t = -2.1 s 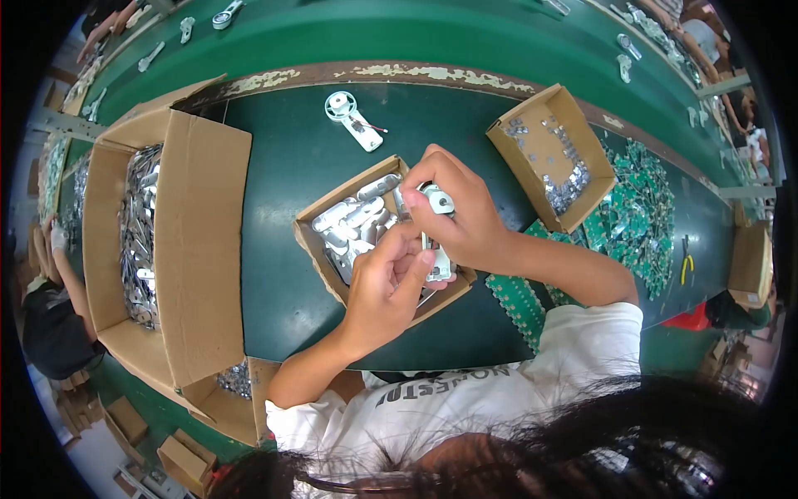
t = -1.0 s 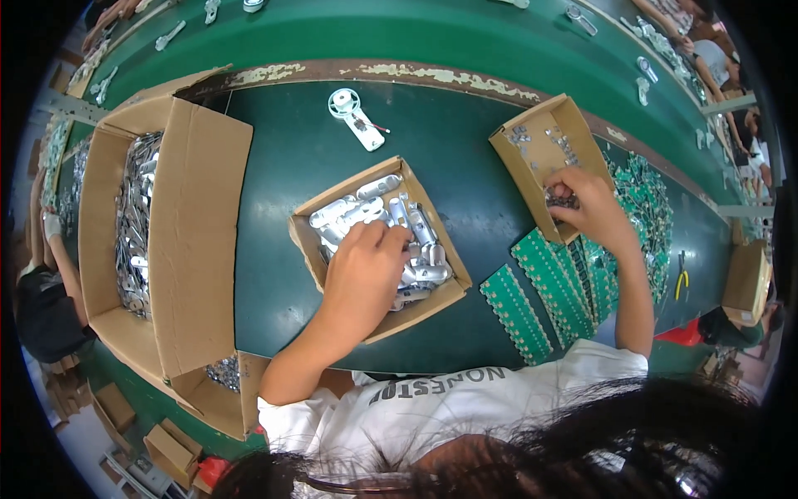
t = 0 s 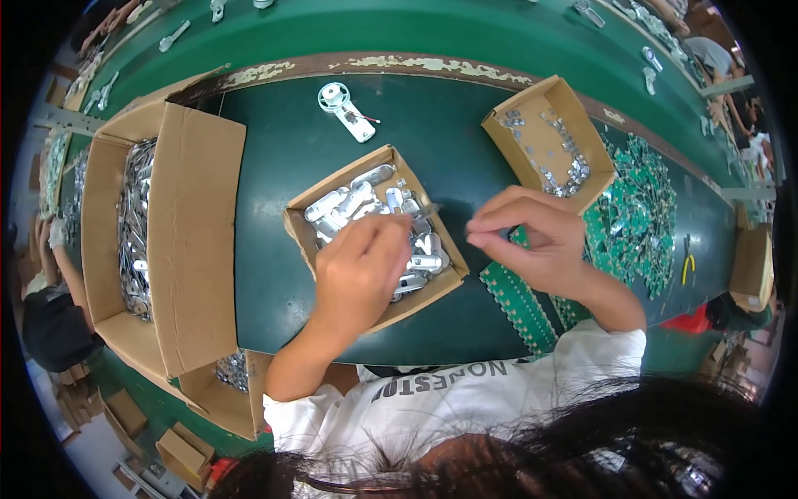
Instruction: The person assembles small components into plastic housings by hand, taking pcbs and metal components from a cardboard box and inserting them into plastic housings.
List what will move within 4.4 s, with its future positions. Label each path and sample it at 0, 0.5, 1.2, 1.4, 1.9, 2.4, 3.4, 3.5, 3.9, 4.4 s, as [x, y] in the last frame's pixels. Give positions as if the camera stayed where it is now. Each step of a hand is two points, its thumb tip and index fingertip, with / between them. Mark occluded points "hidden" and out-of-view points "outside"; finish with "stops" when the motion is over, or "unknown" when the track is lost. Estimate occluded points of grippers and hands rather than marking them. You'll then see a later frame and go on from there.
white plastic fan housing: hidden hidden hidden hidden hidden hidden hidden outside outside [453, 226]
long silver metal plate: [420, 213] [427, 246] [426, 229] [433, 232] [425, 226] [428, 229] [430, 249] [427, 250] [425, 244] [426, 225]
small silver button piece: [526, 202] [443, 244] [445, 240] [434, 236] [425, 237] hidden hidden hidden hidden hidden
left hand: [394, 238]/[400, 231] [428, 262]/[425, 231] [420, 246]/[414, 214] [423, 253]/[424, 234] [424, 249]/[420, 234] [424, 245]/[418, 233] [426, 255]/[419, 253] [427, 255]/[419, 258] [422, 242]/[417, 243] [418, 237]/[419, 239]
right hand: [478, 236]/[479, 224] [449, 249]/[447, 236] [448, 252]/[457, 239] [440, 247]/[452, 238] [441, 243]/[438, 231] [441, 245]/[447, 239] outside [340, 1]/outside outside [475, 202]/[457, 191]

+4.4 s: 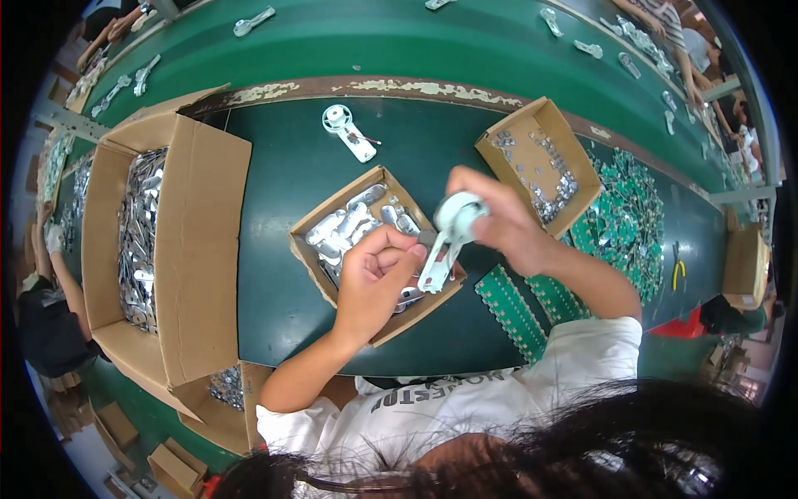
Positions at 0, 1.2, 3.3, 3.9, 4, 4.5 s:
white plastic fan housing: [449, 241] [432, 236] outside hidden hidden hidden
white plastic fan housing: hidden hidden [324, 25] [290, 181] [283, 185] [283, 185]
small cardboard box of long metal plates: [375, 253] [375, 253] [375, 253] [393, 261] [420, 272] [404, 259]
left hand: [417, 251]/[418, 253] [423, 254]/[433, 240] [317, 32]/[304, 22] [305, 200]/[296, 174] [334, 225]/[334, 204] [369, 255]/[374, 231]
right hand: [470, 216]/[453, 206] [411, 218]/[414, 190] [523, 202]/[521, 185] [530, 177]/[535, 173] stops

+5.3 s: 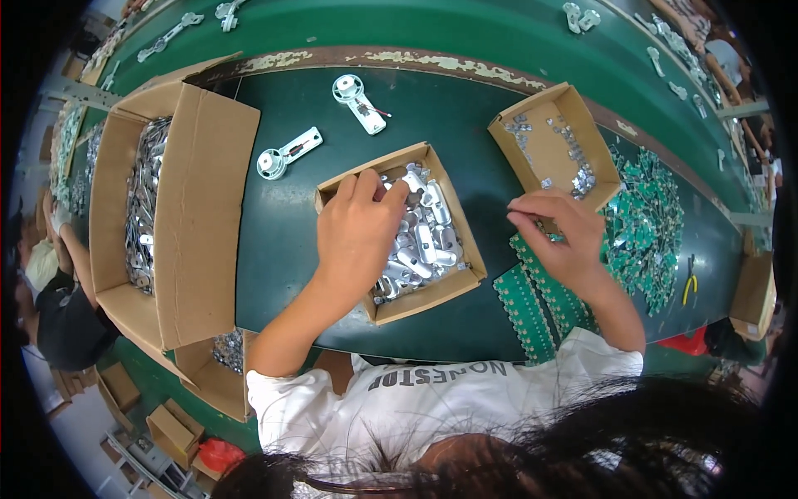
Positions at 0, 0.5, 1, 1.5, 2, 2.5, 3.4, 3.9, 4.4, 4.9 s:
white plastic fan housing: [288, 153] [288, 153] [288, 153] [288, 153] [288, 153] [288, 153] [289, 125] [441, 224] stops
small silver button piece: [514, 209] [452, 236] hidden hidden hidden hidden hidden hidden hidden hidden
left hand: [396, 208]/[392, 197] [440, 248]/[442, 228] [438, 248]/[442, 237] [438, 247]/[443, 237] [435, 246]/[437, 238] [430, 244]/[437, 231] [441, 242]/[437, 244] [429, 243]/[432, 242] [431, 246]/[431, 239] [436, 250]/[442, 231]
right hand: [516, 217]/[519, 207] [459, 249]/[464, 237] [456, 251]/[456, 239] [453, 248]/[462, 242] [455, 246]/[459, 239] [454, 245]/[448, 235] [286, 131]/[272, 104] [419, 209]/[426, 181] [422, 205]/[423, 179] [419, 210]/[416, 191]

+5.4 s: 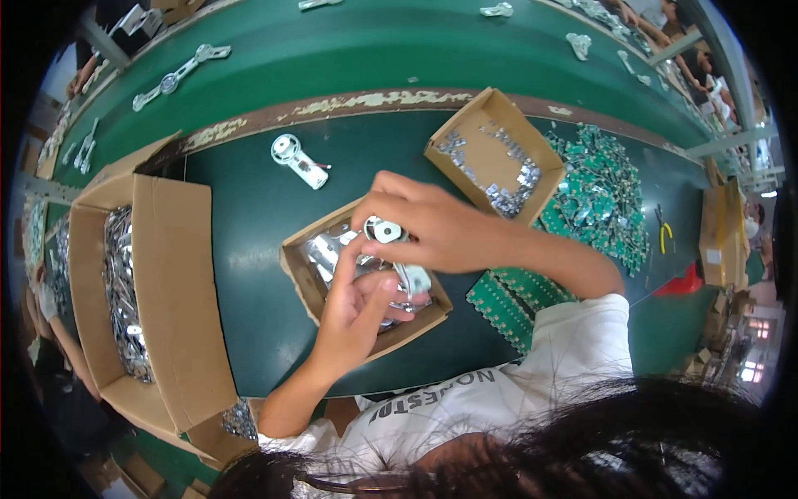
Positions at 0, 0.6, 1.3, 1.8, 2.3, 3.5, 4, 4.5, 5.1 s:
white plastic fan housing: [399, 259] outside hidden hidden hidden hidden hidden hidden hidden
white plastic fan housing: [177, 77] [177, 77] [177, 77] [177, 77] [177, 77] [177, 77] [177, 77] [177, 77] [296, 31]
long silver metal plate: hidden hidden hidden hidden [401, 296] [409, 280] [405, 277] [399, 290] [400, 285]
small silver button piece: hidden hidden hidden [472, 220] [416, 293] [408, 284] hidden hidden hidden
left hand: [394, 281]/[383, 240] [396, 290]/[397, 268] [393, 297]/[393, 280] [385, 291]/[380, 280] [387, 294]/[398, 291] [408, 296]/[402, 266] [401, 290]/[396, 267] [397, 289]/[390, 278] [394, 280]/[387, 272]
right hand: [376, 241]/[369, 219] [447, 62]/[442, 47] [507, 179]/[506, 175] [481, 229]/[478, 218] [426, 296]/[417, 285] [424, 296]/[418, 289] [417, 287]/[415, 277] [373, 128]/[360, 112] [305, 23]/[296, 14]

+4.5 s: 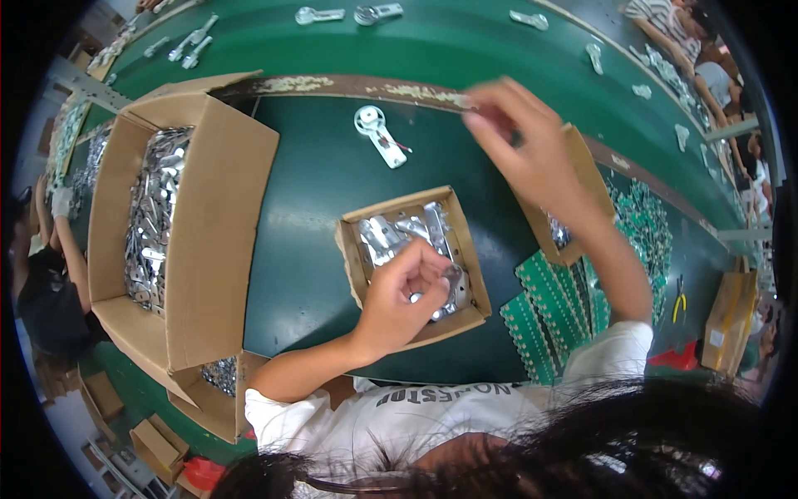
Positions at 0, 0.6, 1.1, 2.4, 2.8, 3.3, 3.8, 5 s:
white plastic fan housing: [378, 14] [429, 14] [474, 243] [467, 240] [482, 238] [486, 237] [489, 244] [479, 240]
left hand: [448, 283]/[445, 271] [447, 274]/[442, 265] [444, 266]/[445, 258] [447, 275]/[426, 237] [454, 281]/[441, 232] [467, 304]/[449, 296] [468, 316]/[473, 304] [465, 294]/[462, 272]
right hand: [471, 127]/[464, 108] [424, 7]/outside [437, 248]/[447, 218] [440, 241]/[440, 211] [460, 253]/[453, 224] [463, 248]/[451, 218] [469, 248]/[458, 223] [472, 265]/[459, 201]

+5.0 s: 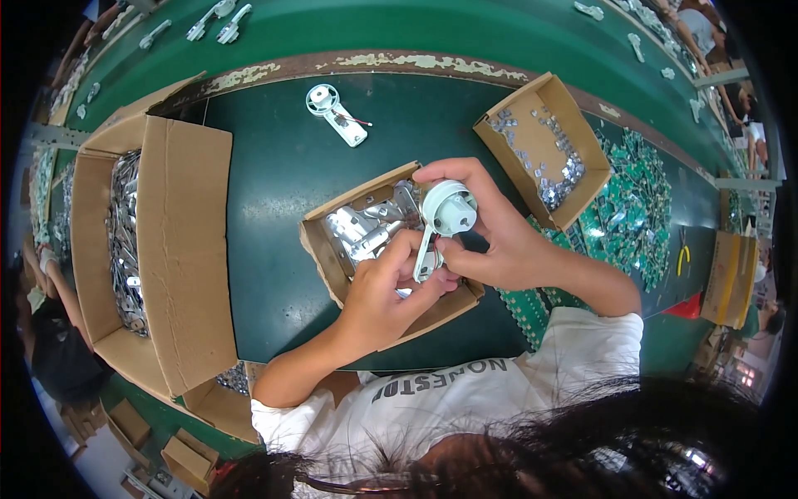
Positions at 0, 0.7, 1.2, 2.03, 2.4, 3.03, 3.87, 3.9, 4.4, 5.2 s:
white plastic fan housing: [439, 227] [440, 226] [424, 215] [427, 210] [415, 211] [424, 210] [457, 224] [458, 224] [460, 234] [456, 232]
left hand: [446, 275]/[441, 251] [447, 273]/[443, 245] [439, 268]/[433, 227] [438, 265]/[426, 233] [435, 263]/[412, 237] [437, 265]/[421, 225] [444, 269]/[444, 243] [443, 270]/[443, 246] [452, 294]/[435, 272] [453, 290]/[441, 230]
right hand: [449, 244]/[423, 175] [444, 245]/[424, 179] [446, 242]/[448, 232] [442, 244]/[443, 224] [430, 254]/[432, 230] [438, 246]/[434, 229] [437, 232]/[457, 194] [437, 232]/[459, 194] [443, 237]/[462, 205] [433, 221]/[447, 192]

